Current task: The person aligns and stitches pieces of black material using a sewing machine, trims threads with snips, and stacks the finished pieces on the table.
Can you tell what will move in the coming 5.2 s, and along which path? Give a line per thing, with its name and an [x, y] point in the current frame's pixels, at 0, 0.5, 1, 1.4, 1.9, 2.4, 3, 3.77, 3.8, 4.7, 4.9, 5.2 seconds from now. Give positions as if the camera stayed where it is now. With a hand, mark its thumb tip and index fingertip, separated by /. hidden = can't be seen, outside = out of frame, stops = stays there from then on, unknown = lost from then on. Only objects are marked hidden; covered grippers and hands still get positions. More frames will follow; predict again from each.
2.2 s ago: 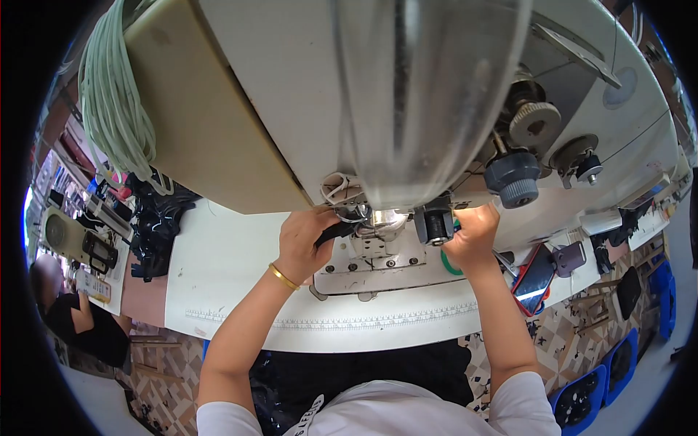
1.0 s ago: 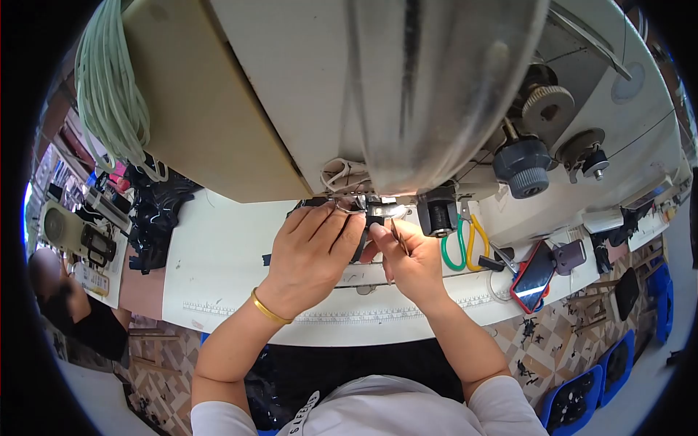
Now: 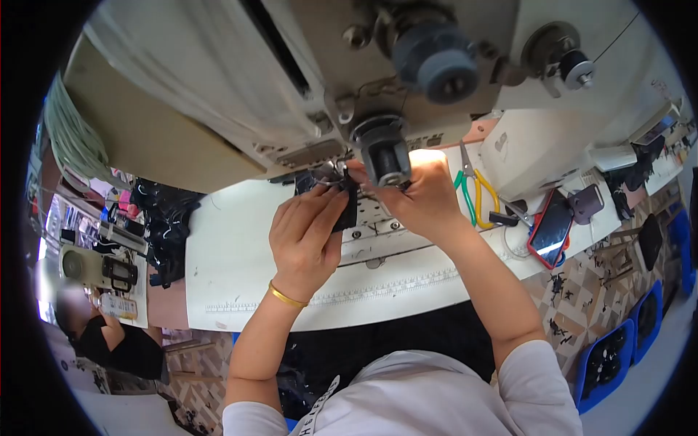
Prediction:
glossy black shoe upper with navy lining: [333, 202] [318, 195] [321, 192] [324, 192] [324, 188] [303, 197] [326, 214] [329, 215] [330, 215] [335, 200] [340, 191] [313, 180]
small thread snips: [388, 222] [387, 230] [388, 223] [434, 200] [420, 200] [400, 211] [375, 225] [386, 203] [389, 204] [391, 199] [404, 201] [402, 219]
left hand: [328, 226]/[344, 197] [328, 224]/[340, 204] [331, 214]/[344, 197] [329, 209]/[335, 195] [322, 207]/[339, 194] [316, 196]/[317, 180] [323, 162]/[328, 144] [329, 194]/[317, 164] [330, 205]/[314, 173] [323, 201]/[330, 189] [315, 192]/[321, 182] [285, 190]/[290, 163]
right hand: [371, 184]/[359, 163] [387, 202]/[369, 191] [401, 188]/[366, 176] [419, 180]/[411, 159] [415, 189]/[407, 164] [402, 168]/[421, 164] [351, 217]/[368, 230] [350, 199]/[361, 229] [353, 206]/[365, 232] [356, 199]/[348, 214] [370, 202]/[360, 215] [373, 224]/[364, 230]

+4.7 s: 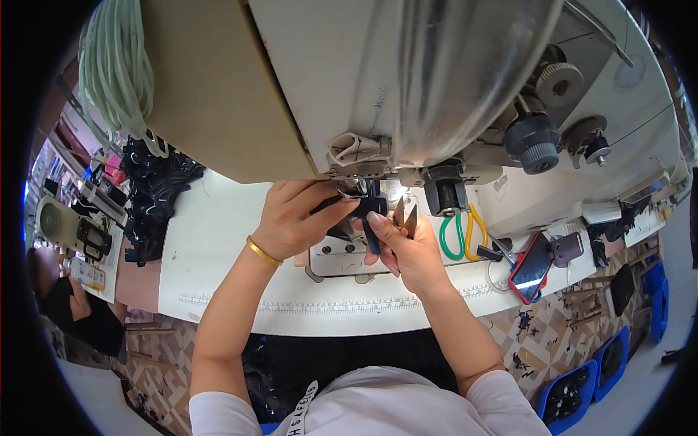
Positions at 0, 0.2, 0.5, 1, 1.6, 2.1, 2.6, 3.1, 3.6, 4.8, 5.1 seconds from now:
glossy black shoe upper with navy lining: [351, 213] [354, 205] [330, 185] [266, 246] [395, 272] [372, 221] [373, 212] [380, 199] [380, 200] [373, 188] [372, 183]
small thread snips: [406, 221] [416, 225] [408, 241] [334, 328] [466, 228] [425, 242] [381, 257] [402, 241] [413, 235] [409, 223] hidden
left hand: [337, 212]/[350, 202] [328, 201]/[340, 192] [296, 192]/[309, 167] [217, 229]/[229, 216] [339, 271]/[331, 261] [342, 184]/[352, 178] [336, 243]/[345, 213] [344, 223]/[365, 201] [352, 221]/[366, 206] [348, 203]/[351, 201] [344, 204]/[346, 199]
right hand: [374, 216]/[360, 228] [385, 221]/[370, 231] [380, 242]/[369, 245] [316, 318]/[304, 273] [435, 236]/[428, 232] [461, 172]/[451, 169] [391, 255]/[385, 206] [417, 220]/[384, 197] [423, 215]/[385, 194] [417, 208]/[393, 187] [423, 207]/[399, 184]

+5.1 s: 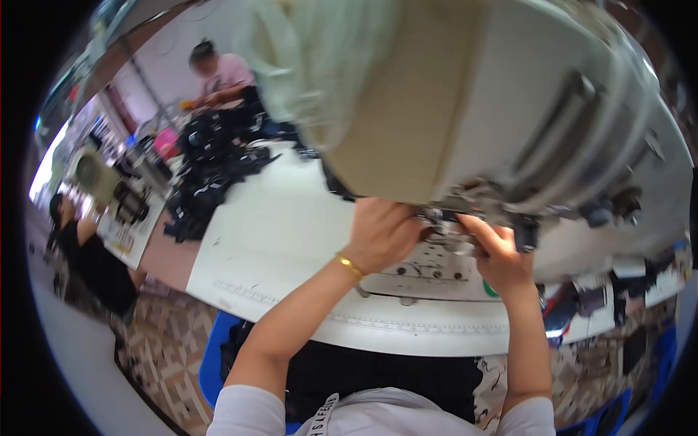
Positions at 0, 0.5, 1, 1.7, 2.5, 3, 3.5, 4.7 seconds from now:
glossy black shoe upper with navy lining: [434, 214] [390, 136] [368, 148] stops
stack of glossy black shoe uppers: [216, 142] [216, 142] [216, 142] [216, 142] [222, 144] [206, 126] [213, 212] [215, 207]
left hand: [414, 229]/[418, 224] [387, 166]/[394, 138] [358, 186]/[360, 155] [257, 196]/[221, 178] [218, 152]/[209, 157] [198, 139]/[197, 140] [200, 244]/[197, 241] [188, 200]/[182, 184]
right hand: [481, 242]/[467, 219] [497, 203]/[493, 198] [466, 181]/[463, 177] [478, 281]/[471, 258] [475, 290]/[475, 273] [476, 290]/[475, 271] [470, 283]/[464, 263] [470, 288]/[463, 262]

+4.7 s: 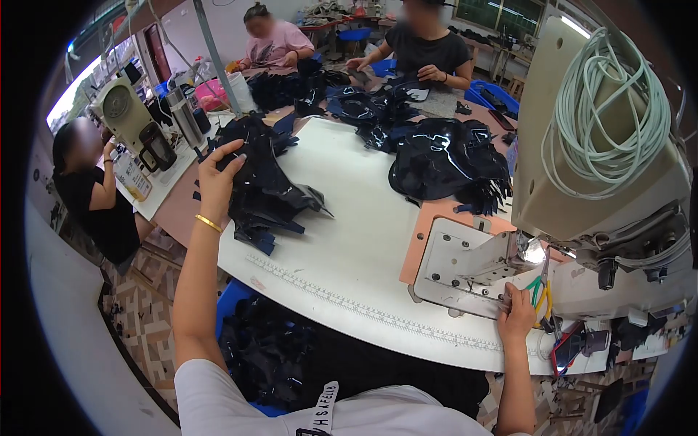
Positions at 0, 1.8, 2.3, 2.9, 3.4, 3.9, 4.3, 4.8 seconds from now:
stack of glossy black shoe uppers: [262, 174] [275, 218] [291, 209] [324, 191] stops
glossy black shoe upper with navy lining: hidden hidden hidden hidden [443, 327] [475, 293] [472, 282] [461, 276]
left hand: [245, 161]/[239, 142] [298, 220]/[284, 198] unknown

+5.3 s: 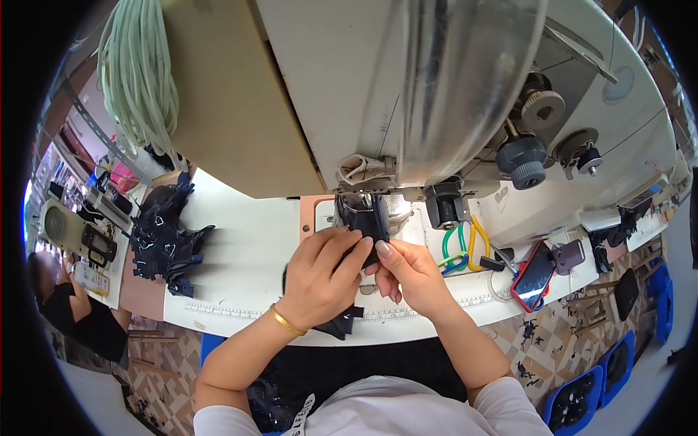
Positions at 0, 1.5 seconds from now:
glossy black shoe upper with navy lining: [344, 251] [326, 257]
left hand: [356, 266]/[367, 241] [346, 227]/[360, 217]
right hand: [381, 242]/[372, 274] [397, 231]/[392, 223]

